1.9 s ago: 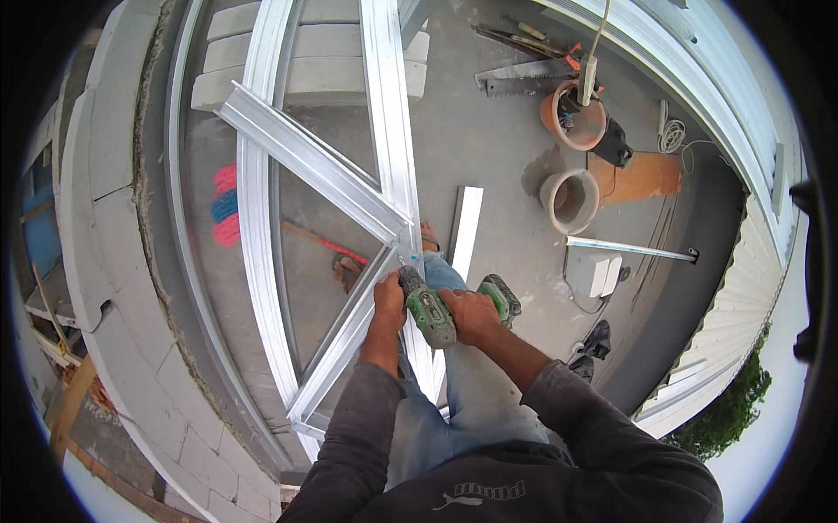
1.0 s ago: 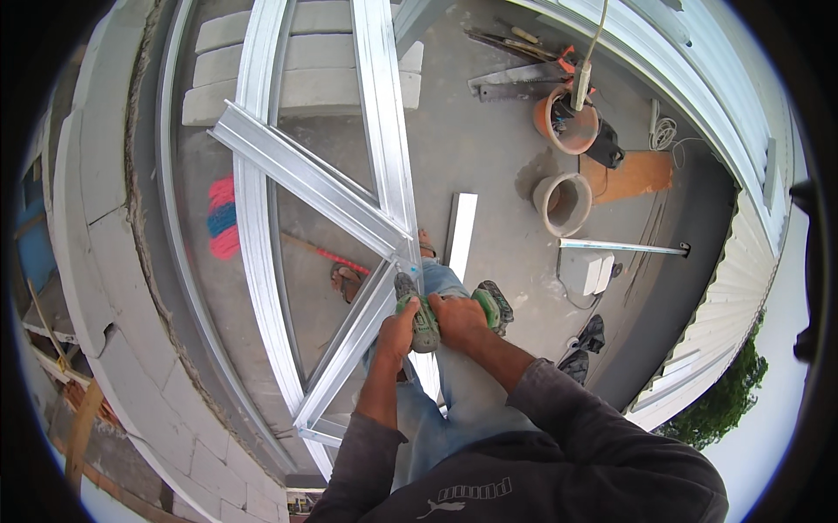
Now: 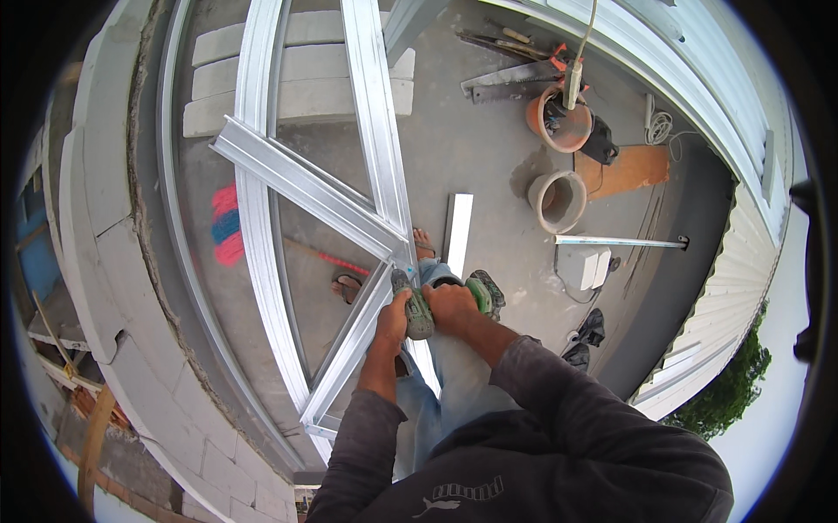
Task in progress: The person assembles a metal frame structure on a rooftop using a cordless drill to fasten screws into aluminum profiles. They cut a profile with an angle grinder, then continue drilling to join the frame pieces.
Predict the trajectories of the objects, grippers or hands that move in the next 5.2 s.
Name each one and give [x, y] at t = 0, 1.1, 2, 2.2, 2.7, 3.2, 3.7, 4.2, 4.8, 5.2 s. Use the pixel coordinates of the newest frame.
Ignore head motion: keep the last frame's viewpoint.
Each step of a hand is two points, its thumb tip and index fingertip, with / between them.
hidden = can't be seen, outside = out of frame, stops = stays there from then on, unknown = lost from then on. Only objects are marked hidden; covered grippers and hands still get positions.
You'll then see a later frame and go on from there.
green cordless drill: [415, 311] [422, 312] [454, 381] [464, 401] [440, 341] [429, 327] [430, 325] [427, 320] [425, 317] [435, 326]
left hand: [406, 291]/[417, 303] [379, 313]/[390, 309] [369, 356]/[373, 359] [383, 369]/[382, 374] [384, 316]/[414, 328] [418, 313]/[428, 327] [416, 311]/[426, 320] [410, 305]/[421, 312] [406, 304]/[422, 302] [406, 348]/[417, 338]
right hand: [433, 308]/[432, 298] [445, 315]/[439, 300] [459, 404]/[443, 381] [469, 407]/[449, 388] [456, 350]/[452, 327] [449, 326]/[443, 308] [450, 330]/[442, 310] [446, 318]/[440, 305] [438, 305]/[434, 296] [454, 322]/[440, 309]

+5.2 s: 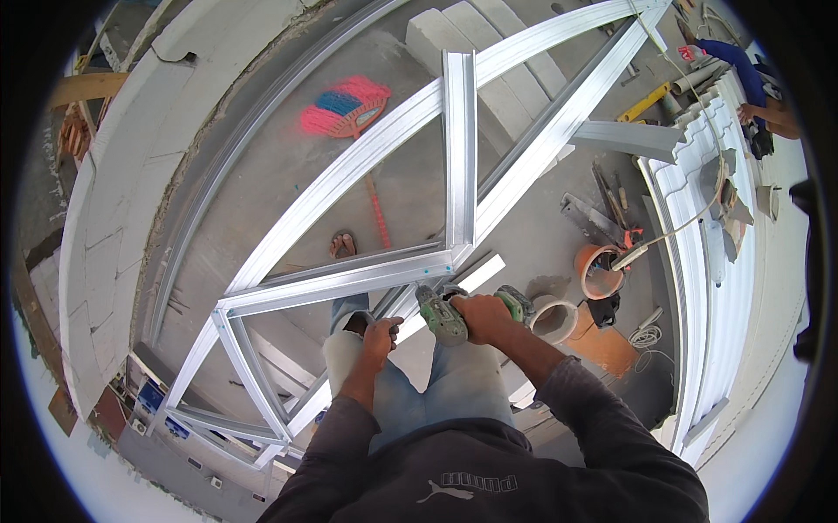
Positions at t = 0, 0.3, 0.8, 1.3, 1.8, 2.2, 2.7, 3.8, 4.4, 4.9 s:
green cordless drill: [444, 319] [442, 355] [339, 378] [281, 378] [242, 319] [229, 318] [232, 312] [231, 312] [234, 300] [240, 346]
left hand: [391, 320]/[404, 321] [358, 316]/[364, 322] [277, 344]/[284, 341] [241, 349]/[248, 349] [226, 323]/[253, 318] [209, 327]/[233, 316] [218, 319]/[237, 314] [217, 318]/[229, 316] [215, 307]/[243, 302] [252, 342]/[255, 335]
right hand: [462, 328]/[458, 310] [451, 373]/[440, 346] [342, 391]/[335, 369] [283, 372]/[264, 356] [249, 326]/[242, 312] [244, 322]/[238, 307] [244, 319]/[239, 302] [245, 317]/[242, 299] [245, 303]/[240, 290] [248, 358]/[241, 346]

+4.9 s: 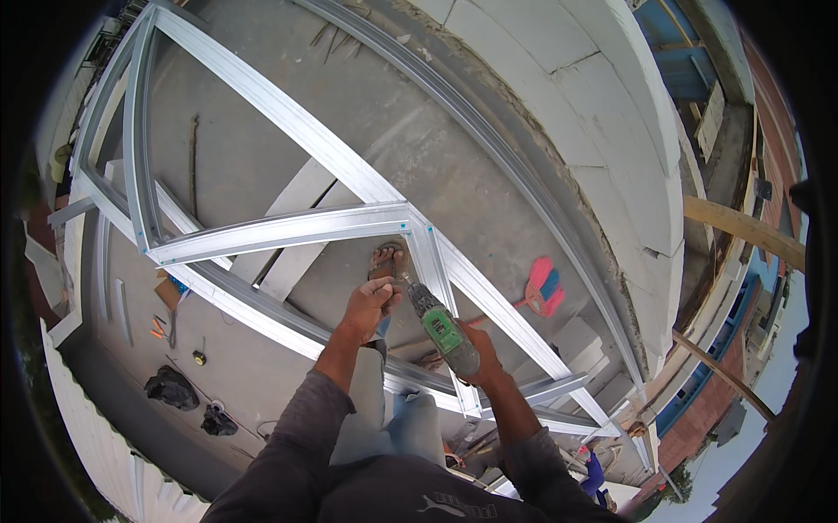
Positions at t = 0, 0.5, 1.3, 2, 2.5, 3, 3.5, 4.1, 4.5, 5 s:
green cordless drill: [445, 333] [465, 390] [445, 315] [440, 312] [444, 306] [445, 304] [438, 318] [395, 448] [396, 440] [438, 460]
small blue screw: hidden hidden hidden hidden hidden hidden hidden [498, 258] [504, 307] [508, 378]
left hand: [389, 285]/[395, 283] [424, 315]/[427, 317] [427, 300]/[435, 305] [448, 290]/[453, 299] [448, 284]/[454, 293] [449, 282]/[451, 290] [415, 274]/[415, 293] [493, 256]/[487, 247] [482, 251]/[482, 240] [540, 330]/[537, 329]
right hand: [439, 351]/[441, 330] [449, 407]/[453, 385] [440, 339]/[455, 316] [439, 345]/[456, 315] [450, 324]/[460, 307] [447, 321]/[459, 307] [443, 343]/[451, 326] [395, 459]/[404, 449] [395, 460]/[404, 449] [434, 466]/[446, 454]

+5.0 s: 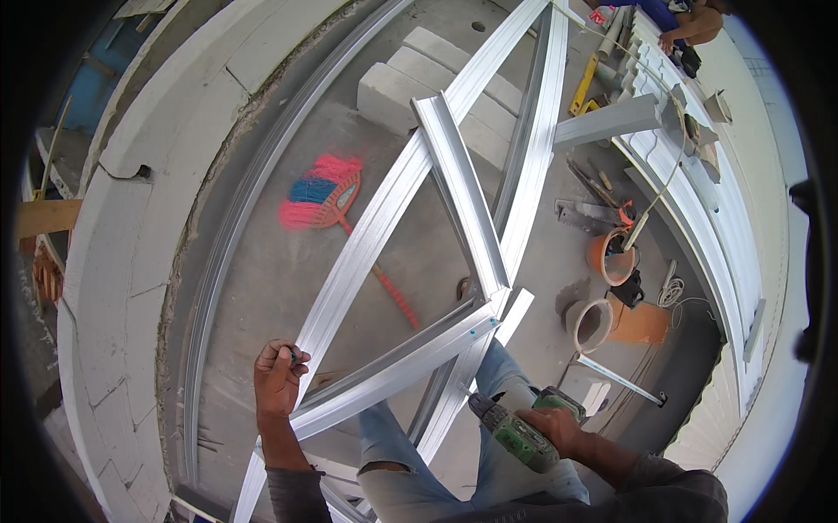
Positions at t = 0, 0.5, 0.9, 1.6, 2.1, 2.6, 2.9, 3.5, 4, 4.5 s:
green cordless drill: [519, 437] [604, 417] [617, 409] [589, 377] [594, 367] [582, 366] [578, 363] [568, 357] [538, 355] [531, 366]
short silver metal channel: [463, 194] [463, 194] [463, 194] [463, 194] [463, 193] [468, 206] [467, 208] [471, 209] [472, 209] [463, 204]
small blue screw: [392, 333] [514, 366] [539, 360] [536, 301] [544, 308] [529, 309] [525, 306] [519, 303] [504, 314] hidden
left hand: [284, 349]/[290, 345] [515, 366]/[511, 359] [546, 347]/[536, 360] [485, 272]/[470, 295] [464, 244]/[459, 254] [474, 262]/[469, 274] [475, 267]/[468, 277] [481, 268]/[464, 278] [478, 245]/[459, 255] [459, 233]/[443, 241]
right hand: [526, 443]/[518, 416] [596, 430]/[580, 414] [616, 418]/[605, 398] [568, 393]/[570, 387] [579, 382]/[584, 371] [572, 383]/[572, 372] [568, 384]/[569, 368] [561, 375]/[563, 359] [538, 378]/[541, 353] [532, 383]/[540, 361]

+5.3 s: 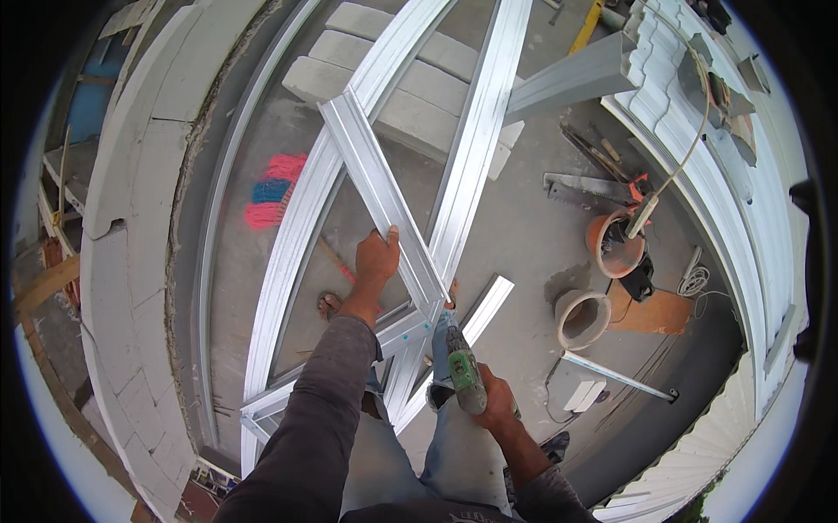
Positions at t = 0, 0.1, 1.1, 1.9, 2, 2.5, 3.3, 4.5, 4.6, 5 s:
green cordless drill: [463, 371] [466, 371] [471, 379] [457, 409] [455, 412] [452, 414] [458, 409] [448, 413] [446, 411] [455, 408]
left hand: [394, 229]/[385, 238] [396, 229]/[387, 238] [405, 230]/[395, 241] [394, 233]/[386, 243] [391, 234]/[384, 244] [397, 233]/[387, 244] [403, 232]/[396, 242] [401, 241]/[389, 253] [400, 242]/[388, 253] [395, 258]/[380, 273]
right hand: [458, 395]/[471, 370] [461, 396]/[472, 371] [465, 403]/[473, 377] [459, 428]/[472, 399] [460, 430]/[470, 402] [457, 436]/[468, 406] [456, 435]/[471, 400] [454, 428]/[466, 403] [453, 428]/[465, 404] [461, 427]/[473, 399]

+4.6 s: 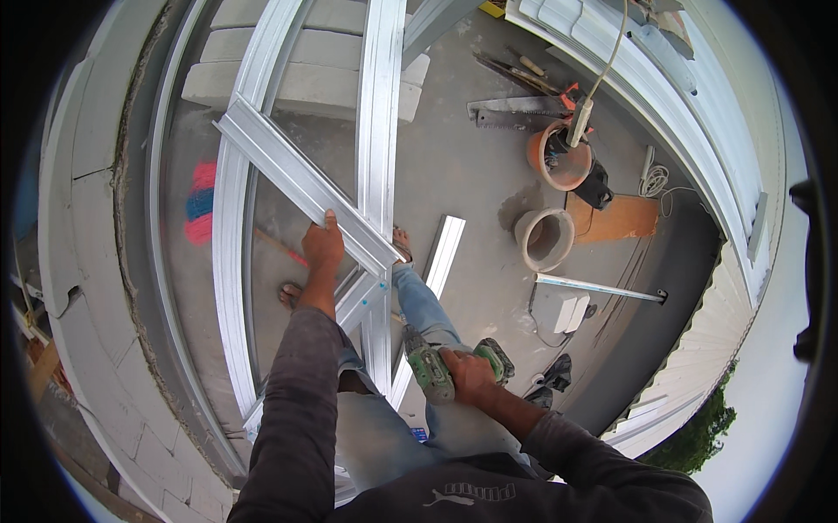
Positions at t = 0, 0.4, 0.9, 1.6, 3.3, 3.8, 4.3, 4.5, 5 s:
green cordless drill: [428, 366] [436, 361] [480, 334] [466, 448] [466, 465] [514, 460] [579, 404] [578, 365] [574, 325]
small blue screw: hidden hidden hidden hidden hidden hidden hidden [593, 356] [592, 323]
left hand: [331, 210]/[325, 225] [330, 228]/[322, 247] [311, 388]/[318, 379] [244, 427]/[250, 417] outside [689, 518]/[693, 516] [639, 388]/[639, 383] [582, 364]/[579, 359] [561, 319]/[558, 312]
right hand: [440, 382]/[445, 354] [447, 379]/[451, 347] [486, 363]/[498, 334] [455, 461]/[460, 452] [463, 470]/[456, 467] [516, 462]/[506, 463] [572, 415]/[580, 409] [573, 378]/[580, 370] [568, 336]/[578, 332]

